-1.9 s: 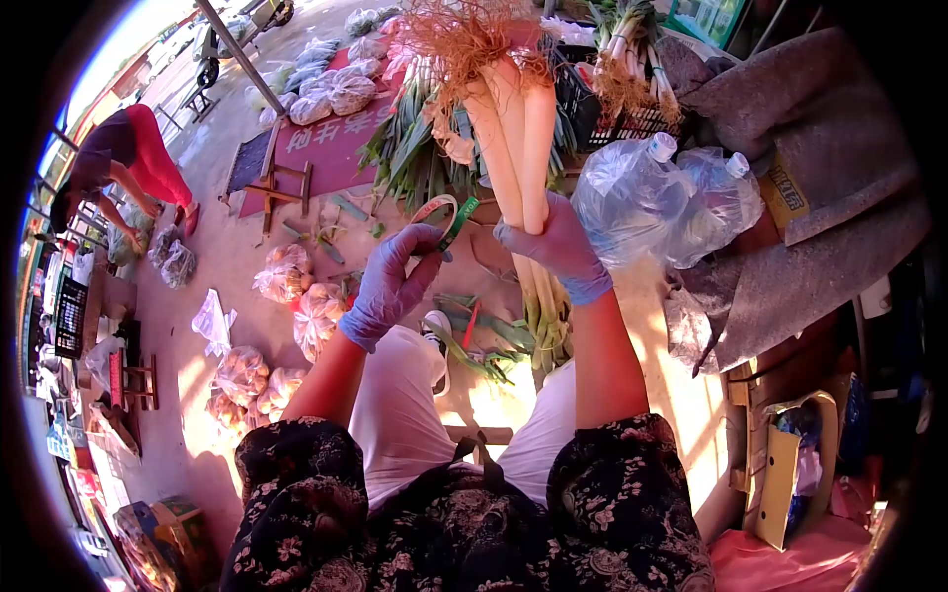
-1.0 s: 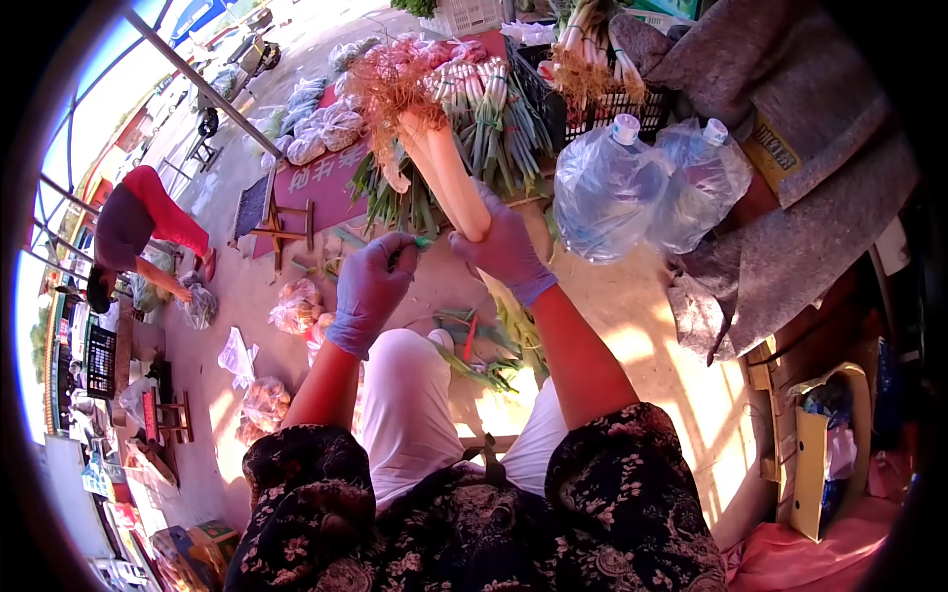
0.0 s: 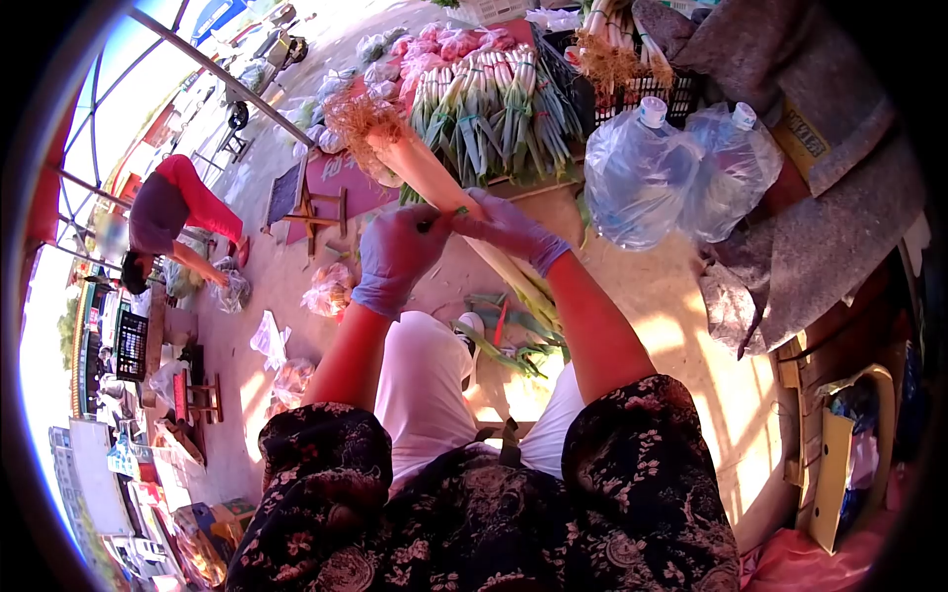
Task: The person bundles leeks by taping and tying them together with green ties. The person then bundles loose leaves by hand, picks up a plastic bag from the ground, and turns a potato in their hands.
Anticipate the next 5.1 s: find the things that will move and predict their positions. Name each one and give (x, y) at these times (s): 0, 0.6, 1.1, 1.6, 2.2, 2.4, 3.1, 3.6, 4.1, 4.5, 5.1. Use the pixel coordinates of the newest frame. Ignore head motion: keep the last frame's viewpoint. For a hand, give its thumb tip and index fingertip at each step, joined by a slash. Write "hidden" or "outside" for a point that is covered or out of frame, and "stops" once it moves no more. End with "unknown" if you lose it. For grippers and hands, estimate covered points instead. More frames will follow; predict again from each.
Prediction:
bundle of leeks with roots: (486, 241) (489, 235) (495, 230) (504, 239) (499, 292) (485, 295) (498, 246) (515, 247) (476, 296) (511, 288) (520, 245)
roll of green tape: (425, 226) (433, 240) (423, 226) (432, 220) (472, 235) (444, 233) (474, 275) (424, 250) (462, 227) (463, 264) (428, 268)
left hand: (453, 216)/(439, 217) (458, 219)/(428, 229) (451, 223)/(432, 223) (442, 222)/(438, 205) (406, 251)/(452, 237) (390, 280)/(442, 261) (487, 341)/(495, 317) (423, 275)/(422, 282) (423, 231)/(428, 231) (435, 282)/(462, 291) (454, 272)/(446, 245)
right hand: (454, 225)/(455, 206) (461, 203)/(467, 206) (465, 226)/(472, 199) (478, 243)/(463, 214) (468, 303)/(434, 266) (461, 323)/(432, 299) (469, 251)/(462, 222) (489, 262)/(473, 235) (445, 317)/(420, 292) (442, 280)/(428, 255) (486, 246)/(479, 218)

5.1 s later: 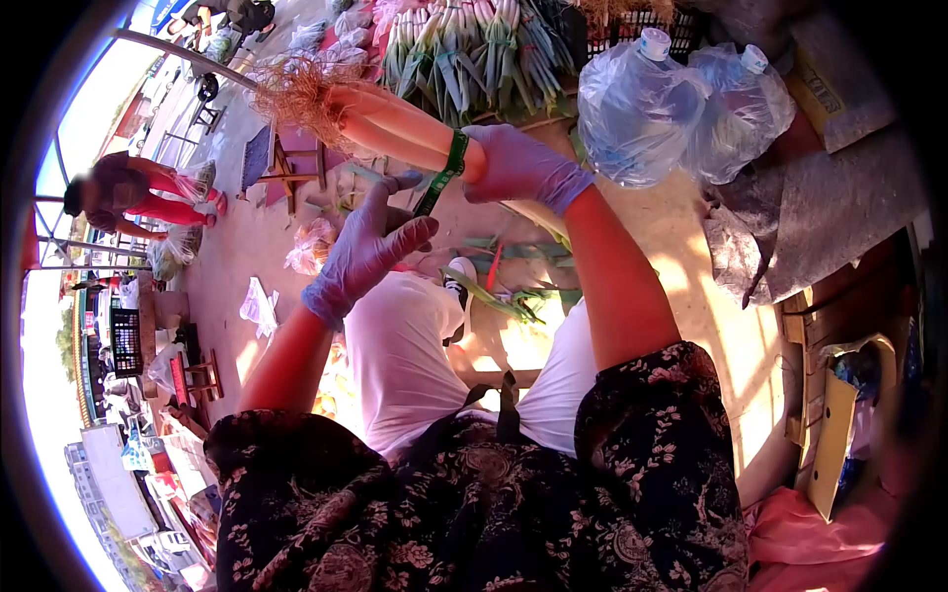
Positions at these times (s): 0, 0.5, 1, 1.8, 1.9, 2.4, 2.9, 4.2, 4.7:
bundle of leeks with roots: (511, 185) (533, 178) (508, 194) (515, 216) stops
roll of green tape: (400, 222) (447, 204) (453, 204) (464, 240) (462, 242) (456, 242) (453, 241) (450, 244) (437, 253)
green-handled scissors: hidden hidden (522, 298) (522, 298) (522, 298) (521, 298) (486, 233) (470, 234) (458, 200)
left hand: (431, 225)/(421, 192) (473, 181)/(476, 190) (456, 183)/(467, 193) (463, 225)/(470, 227) (460, 225)/(466, 227) (459, 227)/(462, 227) (456, 224)/(459, 227) (453, 226)/(454, 229) (437, 234)/(440, 240)
right hand: (470, 190)/(460, 157) (494, 180)/(491, 157) (477, 193)/(473, 184) (506, 211)/(508, 212) (519, 254)/(522, 255) (521, 306)/(523, 300) (482, 231)/(484, 224) (462, 231)/(468, 236) (452, 205)/(455, 206)

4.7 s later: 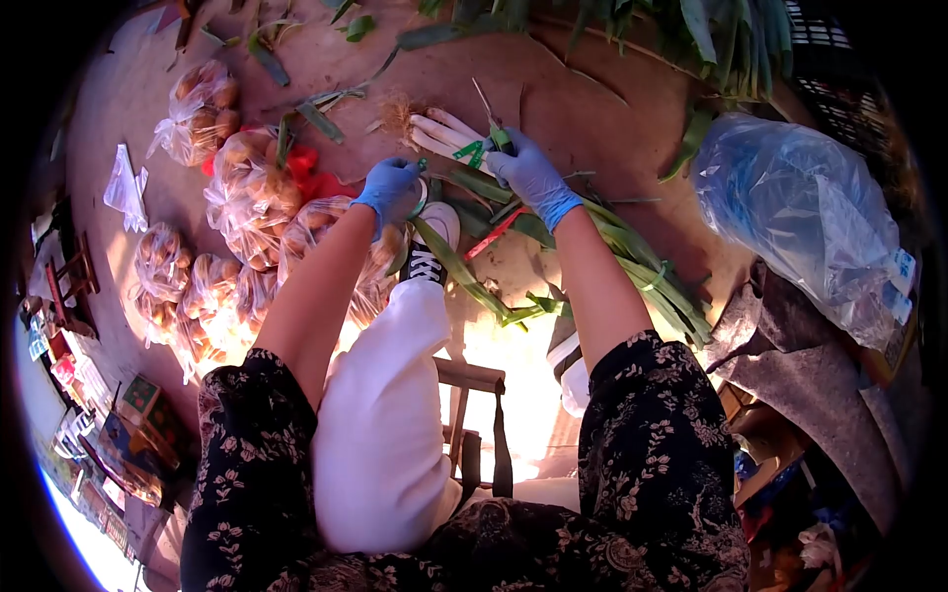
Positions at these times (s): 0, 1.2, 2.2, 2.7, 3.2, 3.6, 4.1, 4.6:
bundle of leeks with roots: (575, 207) (568, 210) (686, 64) hidden hidden hidden hidden hidden
roll of green tape: (410, 194) (410, 166) (577, 172) (611, 19) (607, 546) outside (785, 588) (797, 577)
green-handled scissors: (498, 133) (583, 221) (750, 83) hidden (820, 492) outside (810, 527) (780, 555)
left hand: (421, 160)/(420, 168) (408, 136)/(415, 140) (581, 147)/(587, 149) outside (642, 586)/(668, 511) unknown
right hand: (490, 154)/(492, 154) (559, 214)/(581, 221) (736, 83)/(741, 62) unknown

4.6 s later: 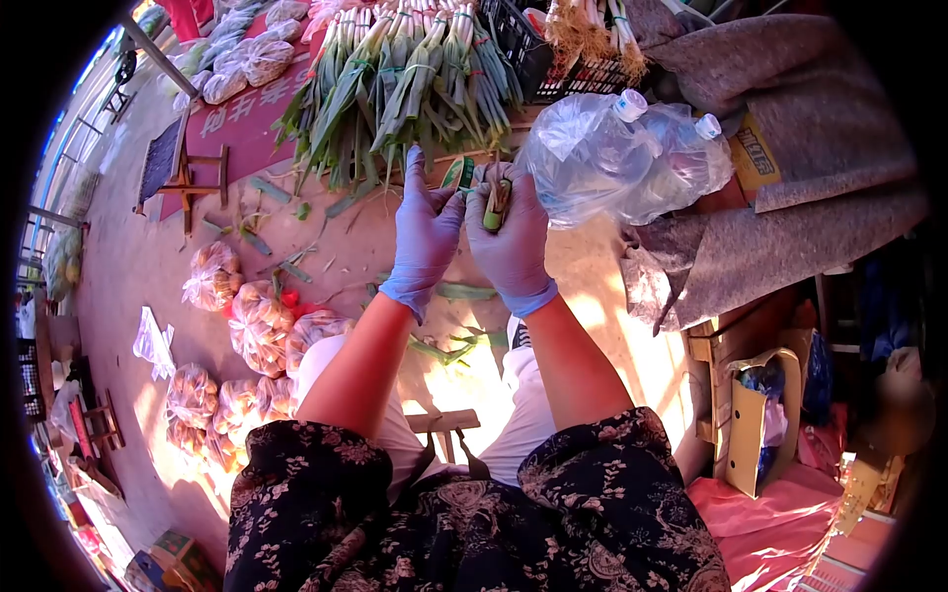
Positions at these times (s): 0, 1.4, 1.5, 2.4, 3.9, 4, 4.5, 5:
roll of green tape: (459, 181) (440, 196) (438, 196) (423, 207) (631, 151) (645, 140) (631, 105) (628, 107)
green-handled scissors: (495, 204) (488, 199) (482, 198) (466, 165) (660, 150) (675, 141) (662, 100) (646, 102)
left hand: (456, 194)/(439, 159) (408, 185)/(418, 175) (400, 184)/(411, 177) (434, 190)/(448, 182) (486, 198)/(493, 186) (490, 203)/(498, 194) (542, 214)/(548, 213) (553, 221)/(560, 221)
right hand: (476, 190)/(493, 173) (461, 192)/(466, 185) (454, 199)/(457, 187) (480, 183)/(471, 188) (646, 154)/(639, 159) (663, 144)/(658, 147) (656, 101)/(663, 112) (639, 123)/(648, 119)

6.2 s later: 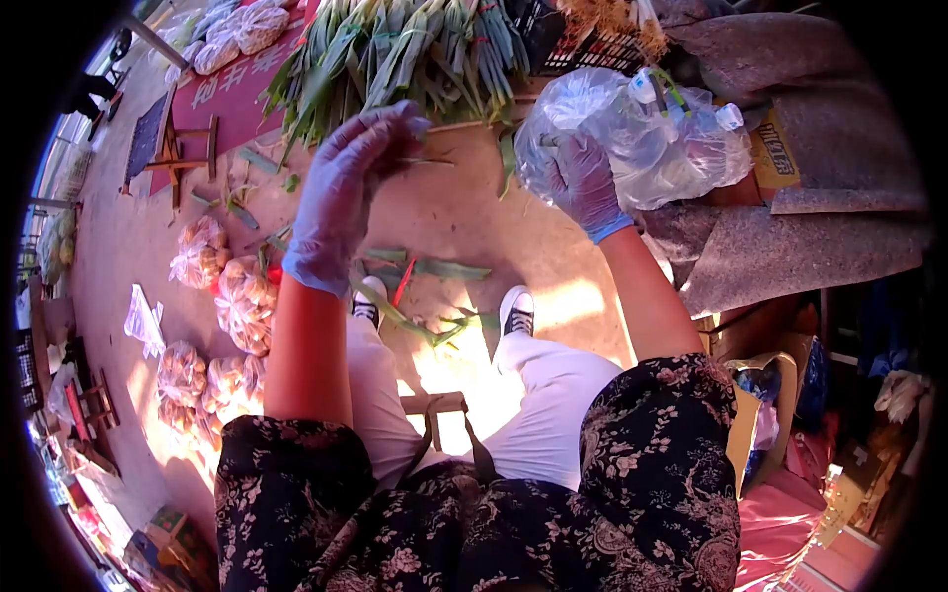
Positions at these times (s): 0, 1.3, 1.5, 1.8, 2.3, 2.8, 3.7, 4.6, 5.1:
bunch of loose leek leaves: (419, 299) (419, 299) (414, 295) (382, 251) (374, 227) (411, 265) (354, 266) (313, 333) (309, 334)
red strip: (403, 281) (403, 281) (405, 270) (367, 232) (371, 193) (376, 240) stops
thin leek leaf scraps: (274, 240) (274, 240) (274, 240) (274, 240) (274, 240) (274, 240) (274, 240) (294, 244) (377, 261)
left hand: (381, 125)/(403, 109) (386, 285)/(402, 262) (380, 274)/(387, 254) (359, 239)/(355, 232) (358, 179)/(359, 174) (409, 234)/(408, 230) (338, 237)/(347, 239) (288, 308)/(290, 305) (291, 309)/(293, 307)
right hand: (555, 160)/(557, 143) (437, 281)/(439, 247) (435, 279)/(436, 272) (399, 204)/(399, 197) (404, 199)/(403, 190) (415, 222)/(405, 231) (358, 255)/(351, 251) (313, 232)/(312, 225) (395, 302)/(402, 293)

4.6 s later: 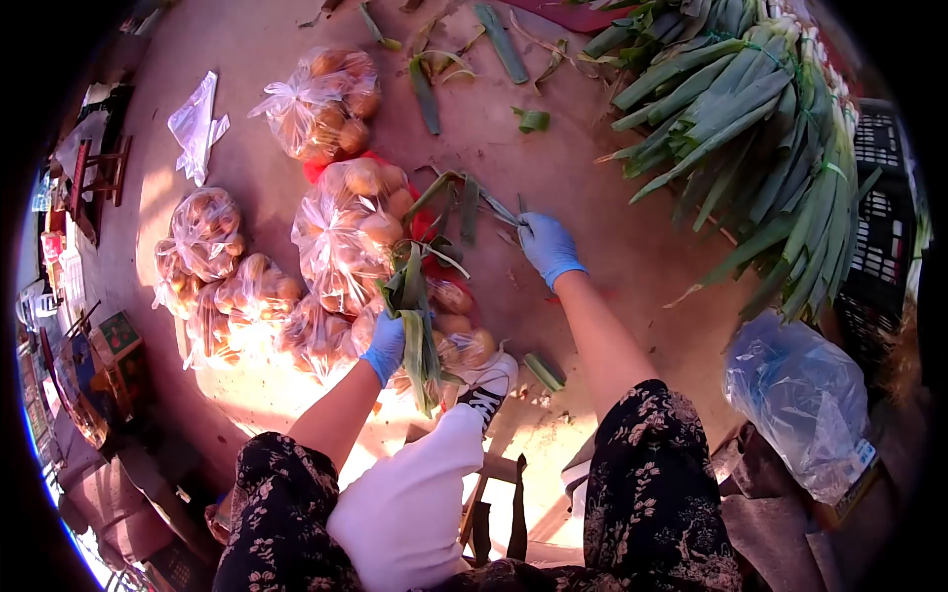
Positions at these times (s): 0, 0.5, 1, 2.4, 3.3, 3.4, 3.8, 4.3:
bunch of loose leek leaves: (413, 318) (415, 322) (484, 310) hidden hidden hidden hidden (266, 67)
thin leek leaf scraps: (474, 204) (555, 309) (538, 254) hidden hidden hidden hidden hidden
left hand: (417, 312)/(419, 300) (418, 310)/(421, 303) (488, 303)/(492, 300) unknown
right hand: (522, 229)/(525, 214) (545, 387)/(559, 380) (492, 348)/(504, 334) unknown

